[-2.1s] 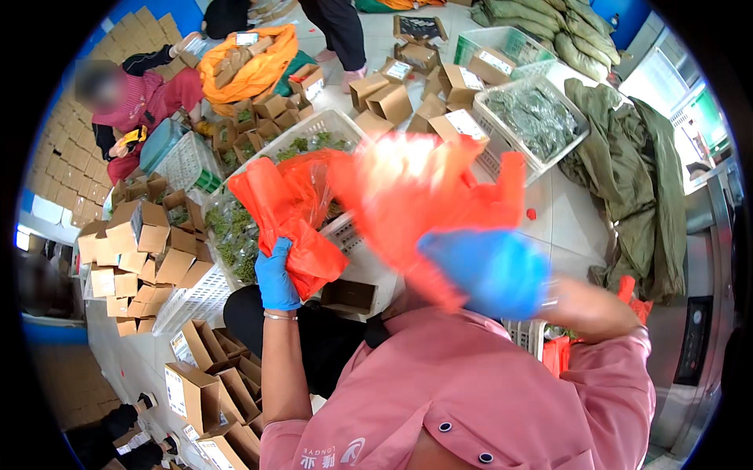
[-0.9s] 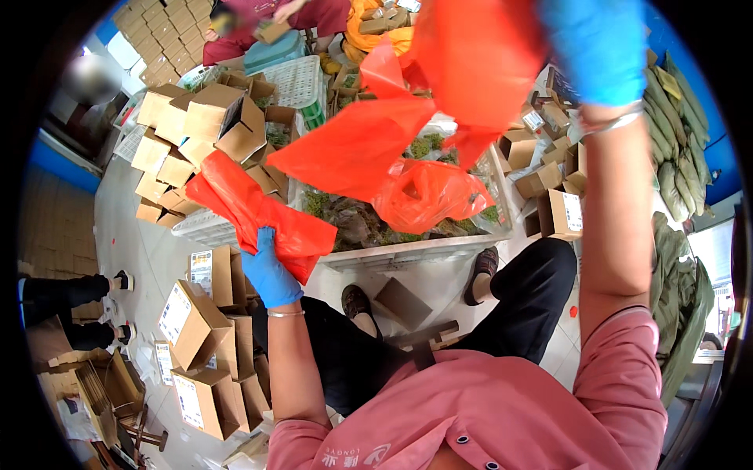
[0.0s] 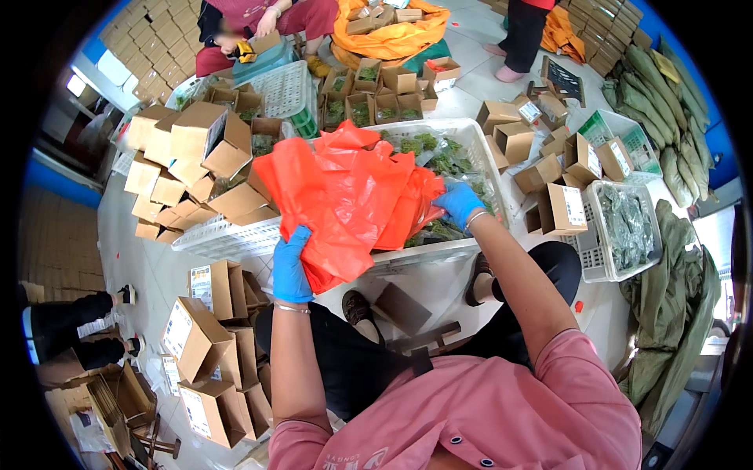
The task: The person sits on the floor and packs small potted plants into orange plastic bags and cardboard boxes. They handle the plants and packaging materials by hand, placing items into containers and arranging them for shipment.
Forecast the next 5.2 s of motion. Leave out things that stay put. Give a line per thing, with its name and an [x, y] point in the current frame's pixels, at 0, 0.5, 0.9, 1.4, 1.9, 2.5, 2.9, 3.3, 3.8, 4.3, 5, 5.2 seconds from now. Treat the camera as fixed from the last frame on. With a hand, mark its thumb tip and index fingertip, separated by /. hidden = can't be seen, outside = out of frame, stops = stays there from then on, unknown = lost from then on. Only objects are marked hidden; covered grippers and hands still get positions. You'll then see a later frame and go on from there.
folded stack of orange plastic bags: [315, 229] [353, 214] [441, 211] [540, 266] [633, 380] hidden hidden hidden hidden hidden hidden hidden
single translucent orange plastic bag: [421, 202] [523, 181] [531, 285] [541, 324] [545, 313] [492, 268] [420, 285] [416, 247] [433, 266] [446, 236] [454, 304] [447, 283]
left hand: [304, 228]/[304, 212] [341, 220]/[336, 206] [419, 229]/[433, 210] [525, 279]/[534, 254] [536, 312]/[549, 303] [456, 235]/[454, 184] [367, 256]/[359, 235] [343, 236]/[341, 223] [370, 236]/[370, 232] [370, 268]/[379, 247] [421, 293]/[431, 302] [418, 291]/[425, 297]
right hand: [432, 197]/[433, 189] [574, 174]/[565, 150] [548, 273]/[533, 254] [591, 268]/[578, 249] [653, 366]/[652, 351] [515, 279]/[526, 236] [456, 271]/[460, 253] [476, 243]/[479, 232] [470, 274]/[466, 255] [498, 264]/[496, 239] [480, 230]/[491, 211] [471, 223]/[473, 203]

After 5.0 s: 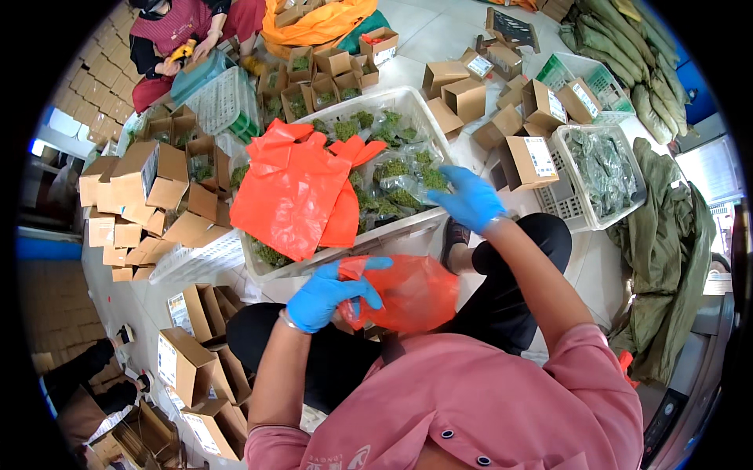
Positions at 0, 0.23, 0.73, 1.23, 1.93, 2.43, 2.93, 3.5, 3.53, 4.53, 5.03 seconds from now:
single translucent orange plastic bag: [402, 293] [398, 269] [389, 259] [388, 261] [381, 266] [390, 277] [388, 285] [427, 272] [433, 269] [378, 298] [374, 276]
bunch of plastic-wrapped green plants: [406, 176] [406, 176] [396, 176] [390, 190] [413, 172] [386, 218] [410, 228] [454, 225] [468, 212] hidden hidden
left hand: [364, 288]/[379, 294] [368, 283]/[377, 287] [364, 274]/[375, 274] [363, 275]/[372, 270] [351, 264]/[359, 253] [363, 235]/[363, 231] [362, 236]/[362, 236] [410, 253]/[412, 237] [411, 251]/[414, 237] [422, 307]/[433, 276] [400, 282]/[406, 280]
right hand: [432, 202]/[444, 180] [426, 195]/[426, 173] [396, 188]/[409, 174] [398, 206]/[404, 192] [431, 165]/[423, 157] [403, 212]/[394, 195] [426, 221]/[410, 208] [468, 219]/[465, 217] [485, 211]/[481, 211] [386, 316]/[375, 295] [379, 262]/[375, 257]

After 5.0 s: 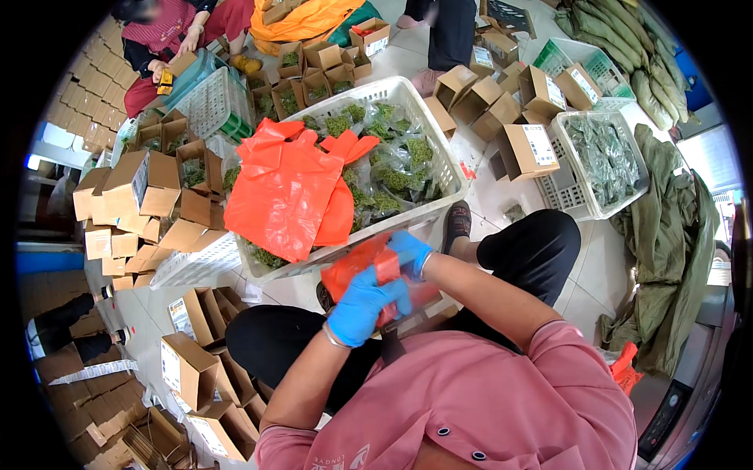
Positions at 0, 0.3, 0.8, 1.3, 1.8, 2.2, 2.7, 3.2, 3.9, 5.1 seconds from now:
single translucent orange plastic bag: [371, 274] [372, 263] [372, 257] [368, 282] [397, 256] [376, 252] [381, 257] [377, 254] [363, 279] [393, 295]
bunch of plastic-wrapped green plants: hidden hidden hidden hidden [390, 164] [389, 169] [426, 141] [423, 189] [387, 257] hidden
left hand: [395, 282]/[402, 278] [357, 262]/[365, 239] [356, 266]/[353, 244] [426, 300]/[433, 287] [380, 270]/[390, 250] [371, 263]/[379, 248] [366, 263]/[375, 247] [357, 261]/[350, 229] [431, 317]/[443, 290] [332, 296]/[343, 284]
right hand: [375, 259]/[373, 253] [393, 246]/[398, 235] [415, 178]/[423, 175] [373, 291]/[375, 288] [406, 177]/[410, 155] [397, 173]/[398, 153] [432, 140]/[429, 123] [442, 184]/[428, 167] [395, 263]/[377, 262] [454, 311]/[460, 303]

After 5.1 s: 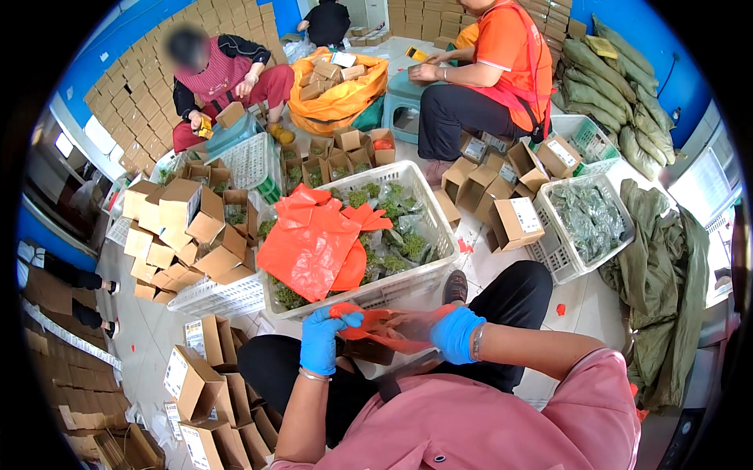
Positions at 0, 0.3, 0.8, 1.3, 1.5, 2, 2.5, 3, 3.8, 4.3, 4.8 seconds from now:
single translucent orange plastic bag: [394, 329] [380, 311] [373, 322] [406, 299] [392, 337] [387, 321] [397, 324] [366, 301] [362, 300] [393, 310] [354, 310]
left hand: [344, 322]/[354, 313] [396, 334]/[396, 318] [420, 318]/[415, 309] [347, 314]/[331, 289] [379, 323]/[382, 295] [364, 319]/[379, 304] [359, 318]/[391, 312] [369, 315]/[347, 291] [356, 321]/[359, 300] [359, 342]/[372, 318] [347, 319]/[336, 302]
right hand: [446, 349]/[452, 343] [388, 340]/[374, 326] [372, 348]/[384, 303] [407, 280]/[407, 277] [388, 303]/[383, 289] [378, 297]/[370, 287] [389, 275]/[395, 289] [384, 269]/[377, 257] [380, 268]/[371, 257] [388, 256]/[380, 250] [374, 293]/[364, 277]

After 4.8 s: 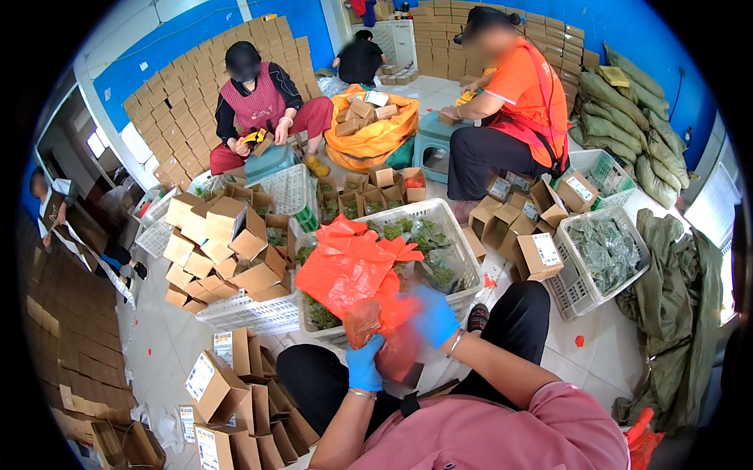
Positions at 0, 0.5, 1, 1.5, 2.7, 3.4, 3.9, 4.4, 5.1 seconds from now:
single translucent orange plastic bag: [386, 329] [386, 310] [394, 319] [387, 333] [422, 377] [441, 361] [448, 331] [438, 368] [444, 367]
labeled open cardboard box: [216, 388] [216, 388] [216, 388] [212, 384] hidden [435, 379] [444, 353] [448, 373] [453, 378]
left hand: [378, 338]/[369, 322] [380, 337]/[382, 321] [285, 358]/[257, 333] [197, 389]/[195, 384] [415, 358]/[419, 356] [407, 352]/[422, 356] [391, 346]/[417, 342] [406, 360]/[421, 360] [413, 359]/[426, 359]
right hand: [406, 312]/[398, 298] [384, 346]/[390, 301] [411, 309]/[402, 293] [401, 330]/[392, 316] [444, 381]/[436, 374] [464, 369]/[468, 364] [457, 351]/[468, 337] [448, 384]/[446, 379] [454, 385]/[451, 377]

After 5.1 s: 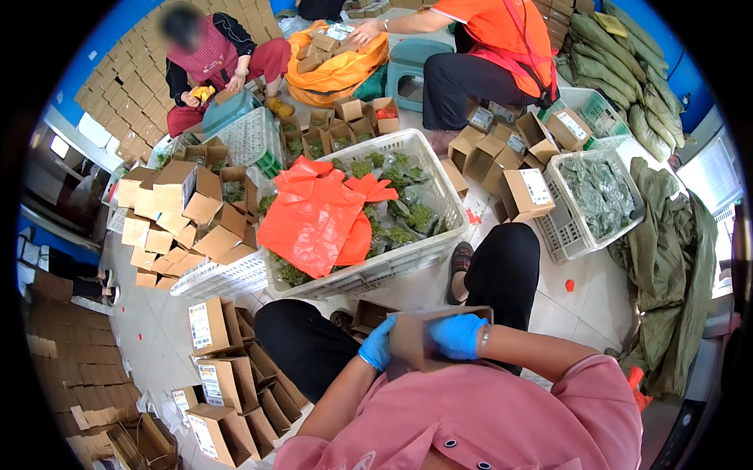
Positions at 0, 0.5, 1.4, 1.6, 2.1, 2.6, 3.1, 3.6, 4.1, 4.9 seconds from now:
single translucent orange plastic bag: [426, 332] [432, 334] [440, 71] [415, 105] [391, 127] [402, 144] [413, 141] [413, 141] hidden hidden
labeled open cardboard box: [438, 336] [440, 337] [428, 77] [421, 111] [402, 124] [410, 141] [412, 137] [412, 137] [412, 137] hidden
labeled open cardboard box: [454, 179] [454, 179] [454, 179] [454, 179] [454, 179] [454, 179] [454, 179] [457, 157] [434, 197] [471, 148]
left hand: [393, 314]/[407, 311] [401, 309]/[420, 306] [402, 256]/[397, 231] [407, 269]/[402, 245] [408, 268]/[407, 247] [407, 275]/[403, 256] [405, 275]/[403, 256] [405, 269]/[403, 252] [409, 238]/[384, 223] [343, 247]/[314, 225]
right hand: [439, 345]/[435, 335] [434, 356]/[442, 322] [439, 99]/[441, 84] [422, 124]/[424, 123] [403, 140]/[400, 138] [408, 163]/[404, 158] [464, 198]/[459, 180] [472, 151]/[470, 152] [463, 180]/[465, 179] [487, 148]/[489, 147]

